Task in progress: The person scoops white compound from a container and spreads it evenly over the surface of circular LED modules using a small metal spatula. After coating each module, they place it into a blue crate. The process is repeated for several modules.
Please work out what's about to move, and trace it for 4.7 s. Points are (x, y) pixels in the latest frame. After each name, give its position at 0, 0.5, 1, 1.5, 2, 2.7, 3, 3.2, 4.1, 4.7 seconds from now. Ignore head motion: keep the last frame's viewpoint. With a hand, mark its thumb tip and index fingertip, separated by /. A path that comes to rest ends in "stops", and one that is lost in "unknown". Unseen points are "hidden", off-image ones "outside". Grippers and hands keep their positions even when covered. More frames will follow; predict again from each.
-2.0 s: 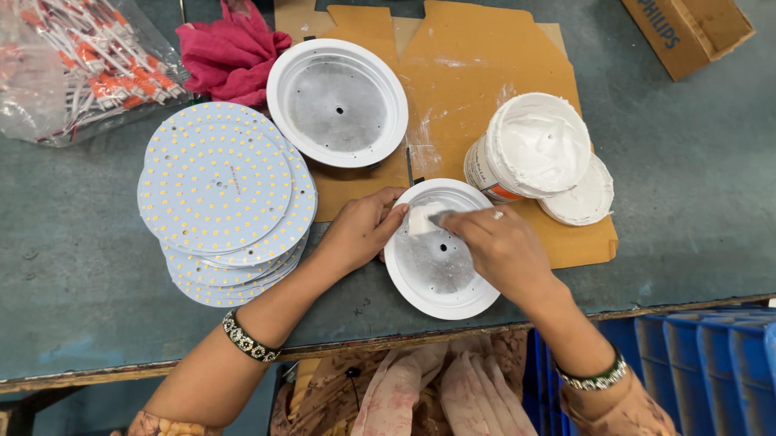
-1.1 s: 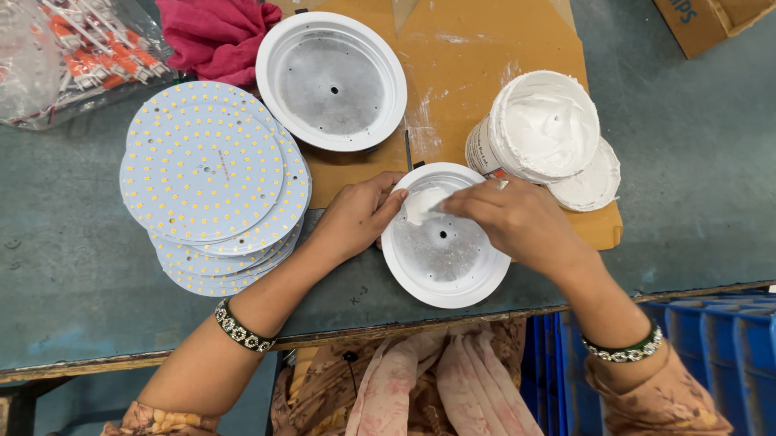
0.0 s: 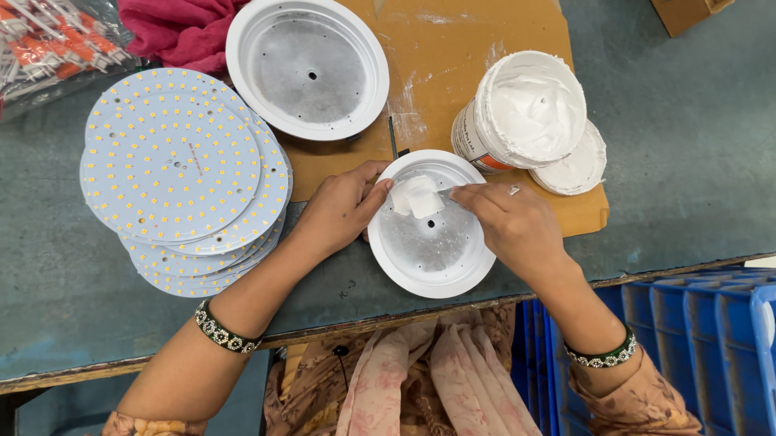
small metal spatula: (451, 194) (464, 233) (469, 204) (470, 206) (448, 199) (445, 210) (415, 192) (412, 212) (464, 255) (425, 225)
right hand: (478, 204)/(458, 194) (483, 253)/(462, 238) (482, 216)/(471, 201) (478, 217)/(472, 208) (462, 206)/(450, 197) (460, 221)/(448, 209) (436, 198)/(421, 190) (436, 227)/(414, 214) (500, 274)/(470, 262) (459, 245)/(428, 226)

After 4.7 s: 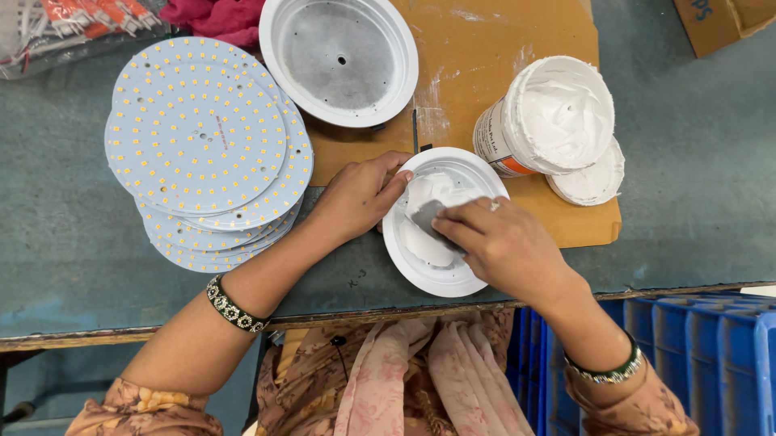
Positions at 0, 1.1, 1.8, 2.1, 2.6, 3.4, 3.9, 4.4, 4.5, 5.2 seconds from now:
small metal spatula: (436, 223) (477, 272) (477, 255) (466, 249) (495, 244) (513, 239) (531, 244) (620, 164) (580, 136) (591, 145)
round LED board: (200, 137) (200, 137) (200, 137) (200, 137) (200, 137) (188, 125) (145, 49) (381, 131) (396, 148) (442, 195)
left hand: (408, 173)/(415, 164) (408, 176)/(412, 164) (407, 177)/(410, 165) (406, 177)/(409, 164) (405, 175)/(408, 159) (240, 177)/(185, 61) (167, 160)/outside (299, 121)/(380, 25) (328, 139)/(387, 45) (377, 144)/(455, 122)
right hand: (468, 246)/(440, 224) (500, 286)/(479, 262) (506, 269)/(481, 249) (483, 270)/(467, 249) (513, 256)/(499, 238) (524, 240)/(518, 231) (546, 247)/(540, 236) (618, 165)/(622, 146) (578, 140)/(582, 123) (590, 150)/(590, 127)

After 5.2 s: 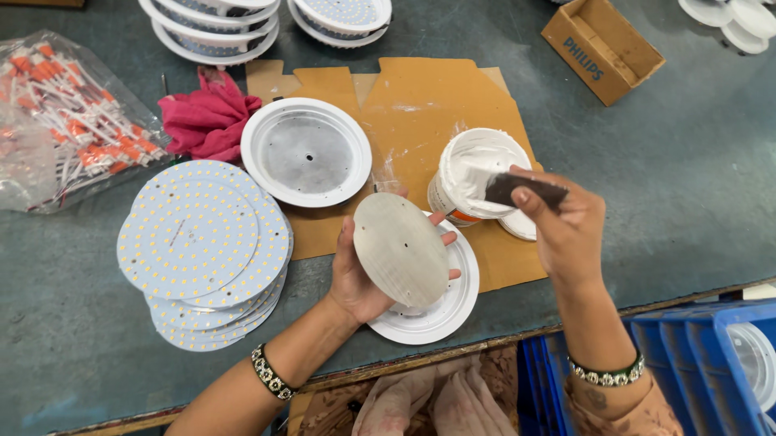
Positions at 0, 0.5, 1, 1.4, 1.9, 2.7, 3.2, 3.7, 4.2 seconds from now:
small metal spatula: (518, 190) (424, 259) (467, 322) (465, 288) (453, 323) (465, 322) (469, 279) (462, 310) (473, 273)
round LED board: (401, 249) (394, 245) (383, 237) (411, 273) (410, 267) (408, 267) (416, 276) (410, 270) (426, 282)
left hand: (340, 218)/(405, 190) (329, 213)/(401, 188) (329, 212)/(395, 184) (376, 264)/(434, 202) (384, 287)/(417, 194) (398, 301)/(395, 195) (402, 319)/(407, 201) (412, 316)/(396, 199) (426, 351)/(422, 213)
right hand: (517, 194)/(514, 177) (449, 278)/(434, 265) (486, 320)/(470, 312) (480, 294)/(468, 276) (467, 319)/(460, 301) (470, 327)/(461, 308) (476, 285)/(470, 267) (465, 318)/(455, 295) (470, 277)/(470, 256)

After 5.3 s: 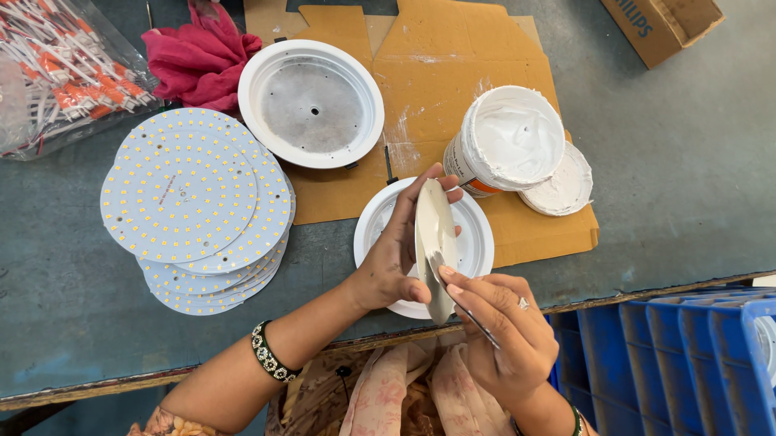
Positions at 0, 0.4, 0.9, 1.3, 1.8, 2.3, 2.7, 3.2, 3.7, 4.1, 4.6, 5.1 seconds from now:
small metal spatula: (456, 294) (445, 312) (494, 312) (450, 307) (498, 270) (513, 259) (471, 251) (597, 220) (532, 162) (527, 149) (558, 143) (561, 148)
round LED board: (435, 249) (424, 240) (425, 242) (426, 242) (440, 263) (440, 261) (441, 266) (422, 235) (419, 228) (421, 232) (418, 227) (417, 223)
left hand: (418, 305)/(433, 167) (398, 267)/(414, 163) (390, 275)/(428, 159) (409, 288)/(429, 163) (419, 323)/(449, 179) (422, 323)/(451, 179) (428, 334)/(452, 185) (404, 280)/(423, 157) (396, 262)/(416, 151) (397, 265)/(422, 153) (364, 196)/(432, 168) (354, 169)/(436, 171)
right hand: (453, 300)/(458, 282) (446, 323)/(446, 307) (495, 311)/(495, 299) (470, 315)/(463, 299) (498, 277)/(500, 258) (506, 260)/(508, 242) (465, 254)/(472, 234) (585, 216)/(592, 206) (535, 160)/(529, 147) (524, 148)/(520, 136) (565, 141)/(561, 127) (563, 155)/(563, 137)

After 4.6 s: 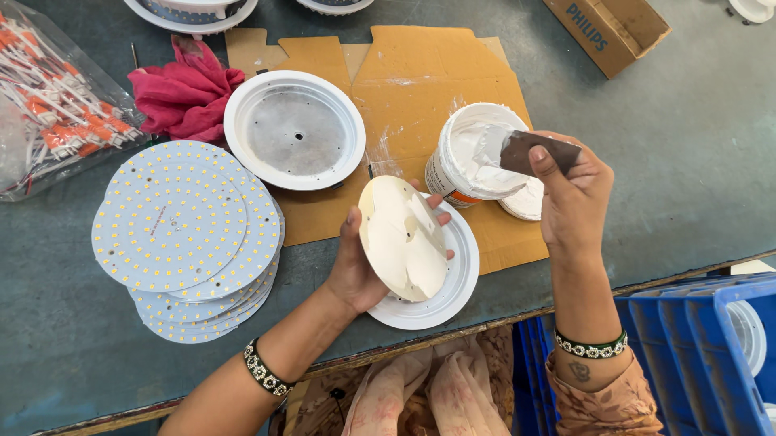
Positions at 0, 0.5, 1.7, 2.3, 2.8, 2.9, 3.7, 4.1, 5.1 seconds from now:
small metal spatula: (529, 153) (532, 157) (489, 256) (494, 251) (460, 260) (456, 274) (442, 288) (448, 289) (484, 273)
round LED board: (403, 239) (401, 235) (418, 264) (423, 273) (422, 264) (420, 262) (402, 249) (407, 257) (411, 266)
left hand: (349, 212)/(413, 183) (338, 188)/(417, 185) (389, 299)/(426, 183) (405, 326)/(432, 192) (417, 332)/(425, 188) (417, 325)/(422, 184) (355, 251)/(425, 179) (370, 271)/(425, 180) (387, 318)/(424, 187)
right hand: (534, 151)/(531, 138) (533, 164)/(532, 147) (490, 261)/(487, 240) (495, 255)/(491, 237) (462, 265)/(460, 243) (457, 279)/(456, 258) (468, 301)/(451, 290) (469, 294)/(457, 277) (490, 276)/(488, 258)

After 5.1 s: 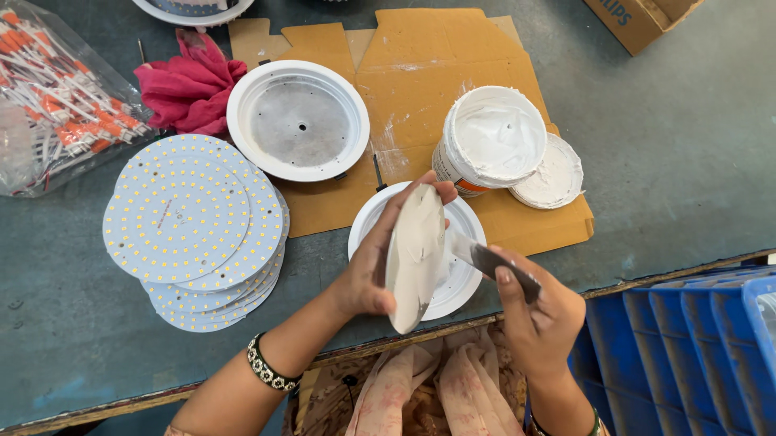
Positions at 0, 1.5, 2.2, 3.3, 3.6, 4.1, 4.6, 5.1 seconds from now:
small metal spatula: (492, 264) (465, 257) (521, 283) (550, 313) (574, 320) (534, 240) (523, 236) (519, 245)
round white lamp housing: (417, 251) (417, 251) (417, 251) (417, 251) (417, 251) (412, 248) outside outside
round LED board: (415, 258) (427, 268) (408, 253) (417, 253) (415, 252) (408, 245) outside outside
left hand: (388, 312)/(430, 176) (430, 354)/(426, 194) (356, 256)/(437, 175) (439, 317)/(451, 205) (425, 270)/(413, 183) (361, 226)/(352, 208) outside outside
right hand: (499, 267)/(497, 248) (470, 260)/(470, 239) (524, 286)/(522, 265) (552, 315)/(554, 299) (582, 326)/(578, 310) (555, 243)/(550, 228) (540, 237)/(534, 221) (537, 243)/(528, 222)

